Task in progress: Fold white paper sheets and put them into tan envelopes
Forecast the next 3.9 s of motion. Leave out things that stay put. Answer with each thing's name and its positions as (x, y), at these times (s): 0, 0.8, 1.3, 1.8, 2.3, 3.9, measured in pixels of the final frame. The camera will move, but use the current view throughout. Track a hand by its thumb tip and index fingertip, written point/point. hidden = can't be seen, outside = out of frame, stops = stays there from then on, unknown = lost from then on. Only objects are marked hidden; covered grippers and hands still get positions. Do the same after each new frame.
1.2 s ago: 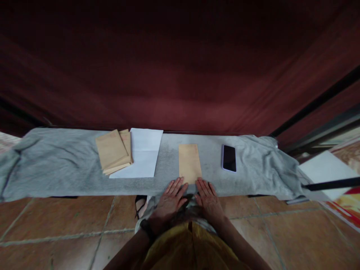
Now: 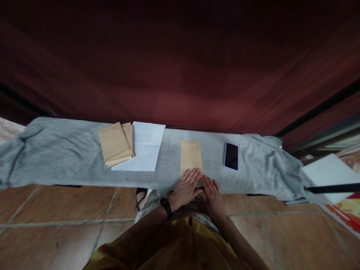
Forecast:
left hand: (202, 192)/(203, 175) (202, 194)/(202, 178) (201, 193)/(204, 176) (202, 193)/(202, 177) (195, 194)/(195, 177) unknown
right hand: (205, 192)/(201, 179) (196, 163)/(195, 155) (195, 152)/(195, 145) (198, 166)/(197, 157) (198, 189)/(197, 176) (194, 186)/(192, 172)

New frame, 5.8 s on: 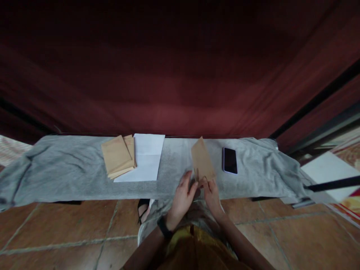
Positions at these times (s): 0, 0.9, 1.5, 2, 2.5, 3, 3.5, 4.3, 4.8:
tan envelope: (202, 160) (194, 165) (194, 166) (194, 166) (194, 166) (194, 167) (197, 165) (213, 159) (212, 160)
left hand: (196, 183)/(193, 173) (187, 184)/(184, 173) (190, 188)/(193, 182) (187, 192)/(194, 182) (178, 183)/(180, 176) (163, 176)/(163, 174) (192, 174)/(189, 172) (205, 168)/(207, 163) (202, 168)/(204, 163)
right hand: (204, 180)/(199, 177) (197, 190)/(194, 179) (195, 192)/(194, 181) (200, 192)/(199, 180) (199, 191)/(196, 179) (204, 177)/(203, 174) (209, 172)/(208, 172) (223, 174)/(219, 174) (226, 168)/(236, 160)

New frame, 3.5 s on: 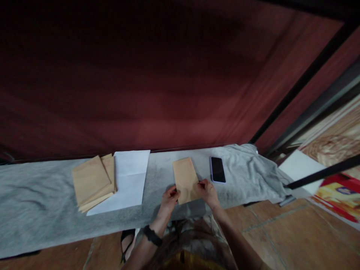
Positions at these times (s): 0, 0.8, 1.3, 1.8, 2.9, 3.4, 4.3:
tan envelope: (186, 180) (202, 171) (201, 172) (202, 173) (205, 175) stops
white paper sheet: (126, 177) (126, 177) (126, 177) (126, 177) (126, 179) (132, 181) (142, 184)
left hand: (181, 191)/(178, 188) (194, 182)/(196, 176) (192, 182)/(193, 176) (193, 183)/(195, 177) (134, 198)/(129, 189) (142, 202)/(145, 193) (140, 194)/(129, 187)
right hand: (199, 185)/(198, 186) (212, 186)/(209, 186) (215, 179)/(224, 169) (219, 178)/(225, 165) (184, 202)/(180, 193) (184, 202)/(180, 193) (180, 189)/(177, 180)

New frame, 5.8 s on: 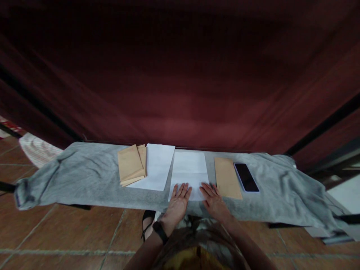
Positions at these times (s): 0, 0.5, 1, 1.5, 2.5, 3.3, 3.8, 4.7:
left hand: (183, 200)/(192, 189) (191, 205)/(192, 190) (196, 209)/(193, 191) (196, 187)/(192, 175) (186, 186)/(180, 173) (189, 167)/(187, 159) stops
right hand: (206, 201)/(199, 189) (196, 190)/(194, 179) (194, 189)/(192, 178) (196, 189)/(193, 177) (192, 172)/(192, 164) (193, 171)/(192, 164) (197, 159)/(198, 153) (191, 191)/(193, 179)

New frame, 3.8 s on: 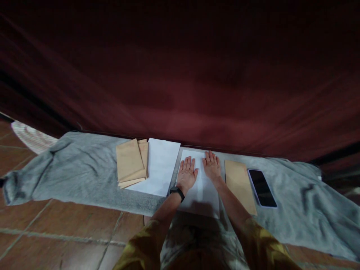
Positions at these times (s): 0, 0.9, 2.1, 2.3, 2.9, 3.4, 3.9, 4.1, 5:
left hand: (197, 170)/(194, 159) (196, 169)/(193, 159) (194, 197)/(195, 185) (188, 203)/(186, 188) (190, 212)/(191, 196) (187, 215)/(184, 198) (195, 192)/(196, 180) (194, 191)/(191, 178) (194, 186)/(191, 174)
right hand: (205, 160)/(206, 153) (197, 199)/(201, 186) (199, 199)/(200, 186) (199, 199)/(201, 186) (201, 212)/(203, 197) (205, 215)/(211, 199) (199, 192)/(198, 181) (200, 192)/(202, 180) (197, 178)/(197, 168)

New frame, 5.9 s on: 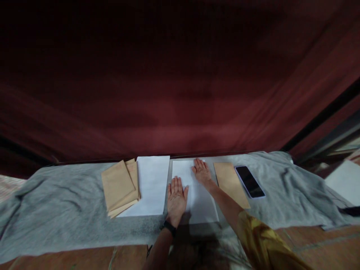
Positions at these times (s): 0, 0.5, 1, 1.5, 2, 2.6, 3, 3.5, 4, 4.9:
white paper sheet: (192, 187) (192, 187) (192, 187) (192, 187) (192, 189) (193, 198) stops
left hand: (186, 189)/(179, 179) (186, 189)/(179, 179) (186, 204)/(182, 191) unknown
right hand: (193, 168)/(195, 161) (197, 198)/(196, 187) (206, 222)/(203, 207) (206, 222)/(203, 207) (210, 226)/(204, 211) (216, 208)/(214, 208) (215, 203)/(214, 197) (214, 204)/(212, 196) (197, 209)/(194, 196) (205, 211)/(204, 196)

